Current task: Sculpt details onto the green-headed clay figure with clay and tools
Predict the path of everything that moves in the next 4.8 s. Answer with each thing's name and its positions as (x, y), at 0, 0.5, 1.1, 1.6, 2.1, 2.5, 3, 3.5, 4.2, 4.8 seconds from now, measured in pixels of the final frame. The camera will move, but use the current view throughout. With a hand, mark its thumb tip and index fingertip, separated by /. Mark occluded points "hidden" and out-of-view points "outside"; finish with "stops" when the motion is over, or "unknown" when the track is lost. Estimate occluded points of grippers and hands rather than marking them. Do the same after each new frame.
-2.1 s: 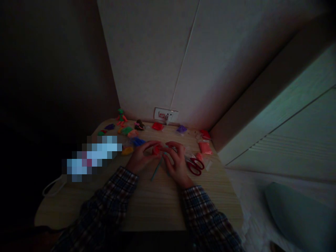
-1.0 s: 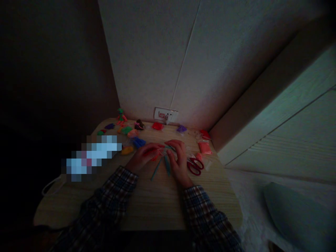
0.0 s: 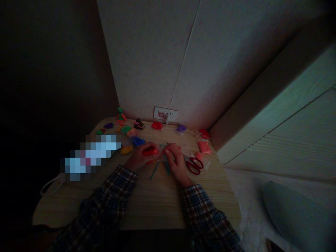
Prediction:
small bag of orange-red clay: (151, 152) (154, 162) (154, 162) (153, 163) (156, 162) (160, 160) (155, 157) (158, 154) (154, 156) (161, 142)
left hand: (160, 155)/(157, 152) (159, 153)/(157, 153) (160, 153)/(156, 154) (157, 150)/(157, 154) (161, 153)/(158, 154) (159, 151)/(157, 153) (156, 148)/(153, 151) (157, 148)/(153, 150) (156, 148)/(155, 149) (156, 148)/(156, 142)
right hand: (166, 150)/(164, 156) (162, 150)/(163, 158) (161, 152)/(162, 160) (161, 152)/(161, 160) (164, 150)/(164, 158) (163, 150)/(163, 157) (161, 152)/(162, 155) (161, 151)/(162, 153) (161, 152)/(160, 156) (174, 144)/(172, 149)

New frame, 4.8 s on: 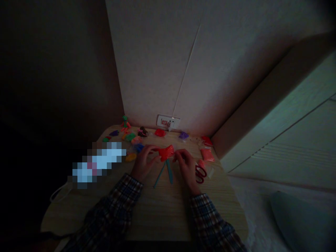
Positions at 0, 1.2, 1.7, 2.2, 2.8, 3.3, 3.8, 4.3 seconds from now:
small bag of purple clay: (184, 136) (184, 136) (183, 138) (183, 140) (166, 150) (159, 153) stops
left hand: (159, 156)/(160, 150) (151, 151)/(155, 152) (152, 153)/(157, 154) (152, 154)/(157, 155) (159, 155)/(160, 149) (157, 153)/(157, 149) (156, 151)/(154, 146) (155, 151)/(155, 145)
right hand: (177, 152)/(175, 157) (181, 146)/(180, 138) (184, 144)/(185, 139) (181, 147)/(181, 141) (172, 148)/(168, 145) (168, 152)/(168, 153) (166, 154)/(166, 157) (165, 155)/(167, 159)

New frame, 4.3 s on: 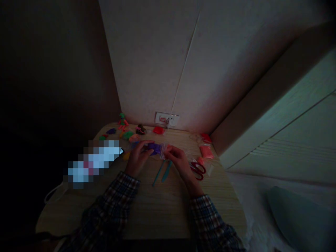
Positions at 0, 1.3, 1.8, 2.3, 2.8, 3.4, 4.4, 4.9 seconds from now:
left hand: (153, 149)/(154, 143) (160, 155)/(158, 152) (159, 154)/(157, 152) (157, 153)/(157, 153) (157, 154)/(157, 153) (157, 154)/(157, 153) (157, 159)/(161, 153) (157, 154)/(157, 152)
right hand: (164, 152)/(166, 156) (161, 154)/(161, 157) (158, 154)/(159, 159) (158, 154)/(159, 159) (158, 154)/(159, 159) (158, 155)/(158, 159) stops

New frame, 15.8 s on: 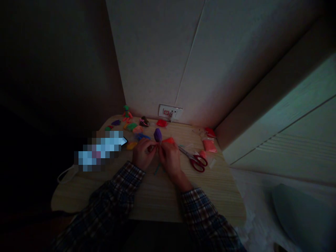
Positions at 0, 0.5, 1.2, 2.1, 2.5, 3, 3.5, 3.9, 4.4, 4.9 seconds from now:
small bag of purple clay: (158, 135) (160, 134) (159, 136) (162, 136) (161, 144) (158, 144) (151, 139) (149, 138) (148, 140) (152, 144)
thin teal sculpting stick: (157, 168) (157, 168) (157, 168) (157, 168) (157, 168) (157, 168) (157, 168) (156, 165) (169, 142) (170, 139)
left hand: (156, 145)/(158, 147) (156, 143)/(159, 144) (155, 146)/(160, 145) (155, 141)/(158, 141) (159, 150)/(166, 138) (156, 146)/(163, 141) (152, 142)/(154, 136) (153, 141)/(152, 134) (155, 140)/(152, 137) (158, 143)/(157, 143)
right hand: (159, 147)/(157, 152) (160, 146)/(156, 150) (160, 148)/(157, 151) (161, 147)/(160, 154) (165, 146)/(166, 154) (167, 145)/(168, 153) (170, 146)/(166, 143) (160, 162)/(158, 161) (170, 143)/(169, 145) (172, 140)/(168, 146)

